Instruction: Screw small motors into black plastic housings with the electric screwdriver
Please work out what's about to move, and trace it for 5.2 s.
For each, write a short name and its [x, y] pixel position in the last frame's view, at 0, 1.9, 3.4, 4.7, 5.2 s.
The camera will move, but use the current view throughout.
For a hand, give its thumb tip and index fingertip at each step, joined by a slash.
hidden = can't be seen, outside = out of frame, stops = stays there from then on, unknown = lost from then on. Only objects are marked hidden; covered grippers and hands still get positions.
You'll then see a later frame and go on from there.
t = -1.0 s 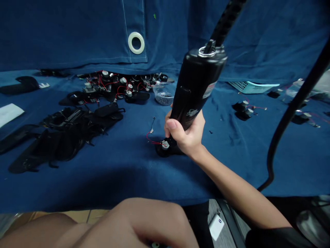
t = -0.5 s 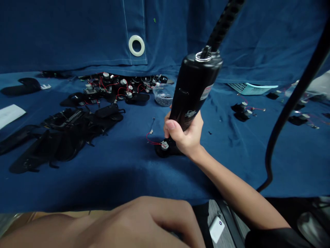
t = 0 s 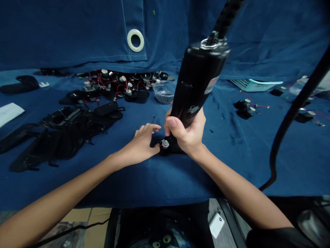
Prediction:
left hand: [159, 144]/[162, 130] [172, 159]/[171, 133] [173, 159]/[173, 132] stops
right hand: [163, 121]/[175, 106] [162, 119]/[171, 105] [162, 124]/[174, 110] [154, 131]/[173, 106] [154, 127]/[171, 105]

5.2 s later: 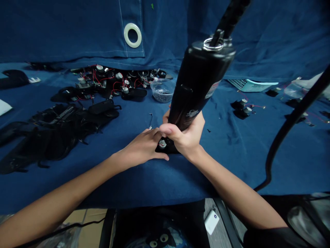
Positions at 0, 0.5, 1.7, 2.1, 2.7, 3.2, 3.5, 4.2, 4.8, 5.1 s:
black electric screwdriver: [196, 87] [195, 89] hidden [198, 88] [198, 90] [197, 89] [202, 91] [200, 92] [207, 102] [197, 109]
black plastic housing with small motor: [171, 147] [172, 147] [173, 147] [174, 146] [173, 147] [174, 147] [176, 145] [176, 148] [180, 149] [180, 146]
left hand: [172, 159]/[171, 131] [169, 159]/[170, 133] [169, 159]/[169, 134] [170, 159]/[169, 135] [170, 158]/[171, 135] [170, 158]/[167, 137] [170, 158]/[167, 137] [169, 156]/[167, 140] [165, 153]/[173, 136] [162, 149]/[172, 133]
right hand: [150, 127]/[169, 103] [158, 121]/[169, 101] unknown

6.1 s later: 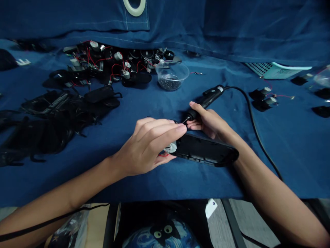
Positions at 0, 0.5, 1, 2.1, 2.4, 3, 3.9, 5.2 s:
black plastic housing with small motor: [201, 150] [205, 153] [186, 128] [167, 113] [167, 113] [165, 120] [171, 141] [173, 142]
left hand: [176, 153]/[188, 130] [176, 156]/[189, 137] [168, 141]/[165, 119] [160, 118]/[150, 104] [160, 119]/[151, 105] [156, 120]/[142, 97] [166, 144]/[163, 114] [164, 145]/[155, 105]
right hand: [189, 102]/[188, 115] [189, 102]/[189, 116] [188, 105]/[189, 116] [175, 126]/[172, 126] [176, 125]/[173, 126] [177, 164]/[165, 123] [177, 139]/[177, 120] [178, 135]/[178, 122]

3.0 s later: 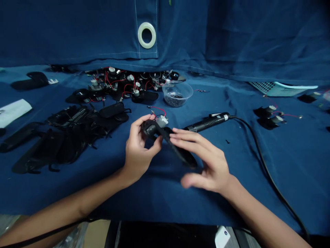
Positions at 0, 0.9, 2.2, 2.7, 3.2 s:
black plastic housing with small motor: [171, 140] [177, 162] [178, 162] [180, 169] [179, 178]
left hand: [163, 138]/[151, 118] [171, 162]/[170, 139] [170, 163]/[163, 130] [173, 166]/[166, 133] [173, 169]/[165, 134]
right hand: [182, 185]/[171, 144] [182, 159]/[182, 142] [183, 154]/[183, 143] [183, 156]/[186, 147] [183, 157]/[191, 151]

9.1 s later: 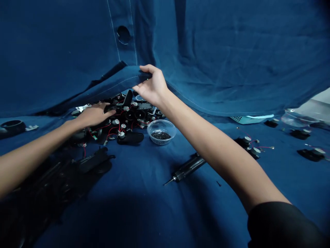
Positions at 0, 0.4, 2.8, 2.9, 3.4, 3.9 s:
blue curtain with grommet: [160, 41] [159, 41] [163, 34] [162, 34] [161, 34] [159, 40]
left hand: [116, 115]/[110, 105] [112, 124]/[108, 111] [119, 102]/[117, 101] [119, 103]/[117, 102] [124, 107]/[122, 103] [132, 127]/[130, 123]

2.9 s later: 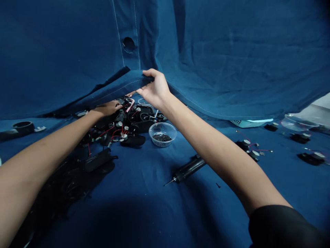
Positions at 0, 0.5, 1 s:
left hand: [123, 106]/[121, 105] [127, 110]/[125, 106] [135, 129]/[132, 125]

